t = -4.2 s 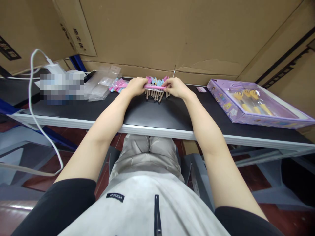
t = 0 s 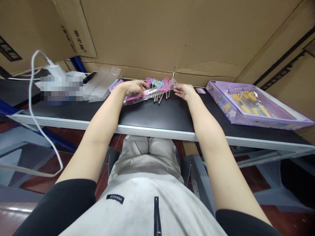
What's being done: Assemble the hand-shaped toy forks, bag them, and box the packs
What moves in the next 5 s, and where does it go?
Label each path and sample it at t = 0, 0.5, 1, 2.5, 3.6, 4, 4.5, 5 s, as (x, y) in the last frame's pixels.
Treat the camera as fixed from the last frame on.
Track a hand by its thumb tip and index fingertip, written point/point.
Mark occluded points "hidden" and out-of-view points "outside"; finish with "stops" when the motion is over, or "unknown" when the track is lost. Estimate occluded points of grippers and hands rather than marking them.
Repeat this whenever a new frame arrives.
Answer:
pink hand-shaped fork in clear bag: (149, 94) (148, 94) (147, 93) (146, 93) (137, 97) stops
left hand: (144, 97)/(150, 88) (143, 97)/(149, 88) (143, 96)/(149, 88) (137, 98)/(141, 88) (168, 93)/(170, 86) (165, 94)/(167, 86) stops
right hand: (176, 88)/(176, 85) (172, 92)/(173, 87) (172, 90)/(174, 86) (174, 87)/(174, 87) (173, 88)/(172, 89) (194, 85)/(190, 85) (199, 91)/(206, 90) (197, 92)/(205, 90)

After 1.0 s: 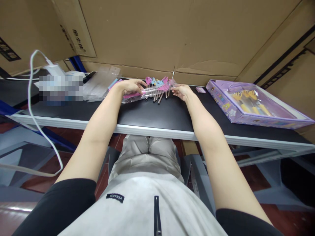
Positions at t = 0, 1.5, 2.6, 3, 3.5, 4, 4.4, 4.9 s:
pink hand-shaped fork in clear bag: (147, 92) (146, 93) (137, 97) stops
small purple header card: (201, 89) (201, 89) (201, 89) (200, 89) (200, 89) (200, 89) (202, 84) (173, 81)
left hand: (143, 95)/(148, 87) (136, 97)/(140, 88) (168, 92)/(170, 85) (165, 93)/(167, 86) stops
right hand: (172, 90)/(173, 85) (174, 86)/(174, 86) (173, 87)/(172, 88) (194, 85)/(190, 84) (199, 90)/(206, 89) (197, 91)/(205, 89) (200, 86)/(203, 84) (170, 85)/(176, 79)

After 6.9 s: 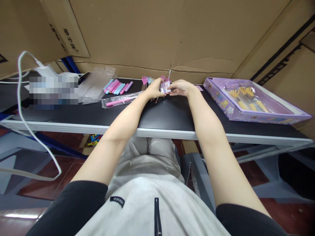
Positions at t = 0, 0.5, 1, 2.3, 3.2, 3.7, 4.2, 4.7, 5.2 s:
left hand: (163, 96)/(164, 84) (164, 96)/(165, 84) (163, 98)/(163, 83) (162, 95)/(162, 85) (164, 95)/(162, 80) (165, 95)/(161, 78) (165, 97)/(163, 78) (151, 87)/(151, 81) (141, 97)/(139, 93)
right hand: (167, 90)/(166, 87) (165, 88)/(167, 86) (163, 88)/(166, 86) (164, 86)/(164, 80) (161, 86)/(164, 83) (158, 86)/(164, 86) (161, 88)/(164, 86) stops

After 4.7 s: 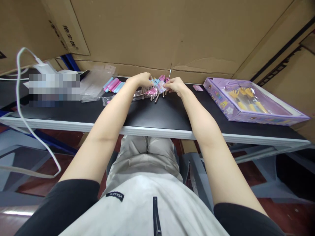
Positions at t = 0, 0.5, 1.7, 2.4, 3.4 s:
pink hand-shaped fork in clear bag: (137, 96) (138, 96) (131, 69) (134, 72) (180, 52)
small purple header card: (161, 87) (162, 86) (122, 27) (107, 50) (158, 32)
left hand: (152, 86)/(151, 80) (141, 96)/(140, 92) (137, 63)/(130, 64) (137, 67)/(133, 66) (69, 89)/(59, 86)
right hand: (162, 88)/(164, 85) (162, 88)/(165, 84) (153, 81)/(158, 80) (142, 80)/(150, 86) (195, 63)/(195, 63)

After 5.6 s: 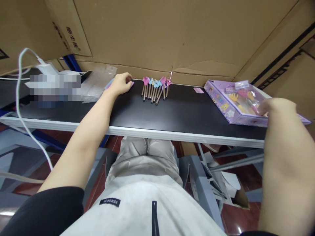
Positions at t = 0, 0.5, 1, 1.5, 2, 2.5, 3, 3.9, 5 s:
pink hand-shaped fork with metal shaft: (164, 87) (164, 87) (164, 87) (163, 87) (163, 87) (163, 87) (162, 85) (170, 79) (172, 72)
pink handle sleeve: (130, 86) (130, 86) (130, 86) (130, 86) (130, 86) (130, 86) (130, 86) (130, 85) (137, 81)
left hand: (132, 84)/(133, 79) (132, 84)/(134, 83) (142, 91)/(143, 93) (136, 87)/(139, 87) (120, 83)/(119, 81) (127, 89)/(123, 85) (131, 85)/(123, 86) (130, 86)/(123, 85) (136, 85)/(134, 87)

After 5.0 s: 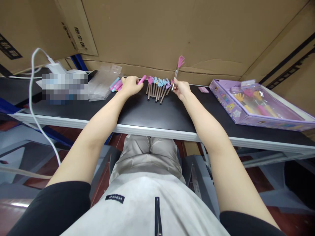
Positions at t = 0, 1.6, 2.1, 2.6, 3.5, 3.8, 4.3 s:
pink hand-shaped fork with metal shaft: (177, 71) hidden hidden hidden (181, 77) (180, 78) (182, 75)
pink handle sleeve: (142, 80) (149, 87) (138, 83) (143, 82) (148, 85) (149, 85) (150, 83)
bunch of pink and blue hand-shaped forks: (158, 88) hidden hidden (144, 87) stops
left hand: (141, 84)/(139, 86) (152, 88)/(143, 93) (142, 82)/(135, 88) (144, 82)/(137, 87) (146, 88)/(145, 90) (146, 88)/(145, 89) (148, 87)/(147, 86)

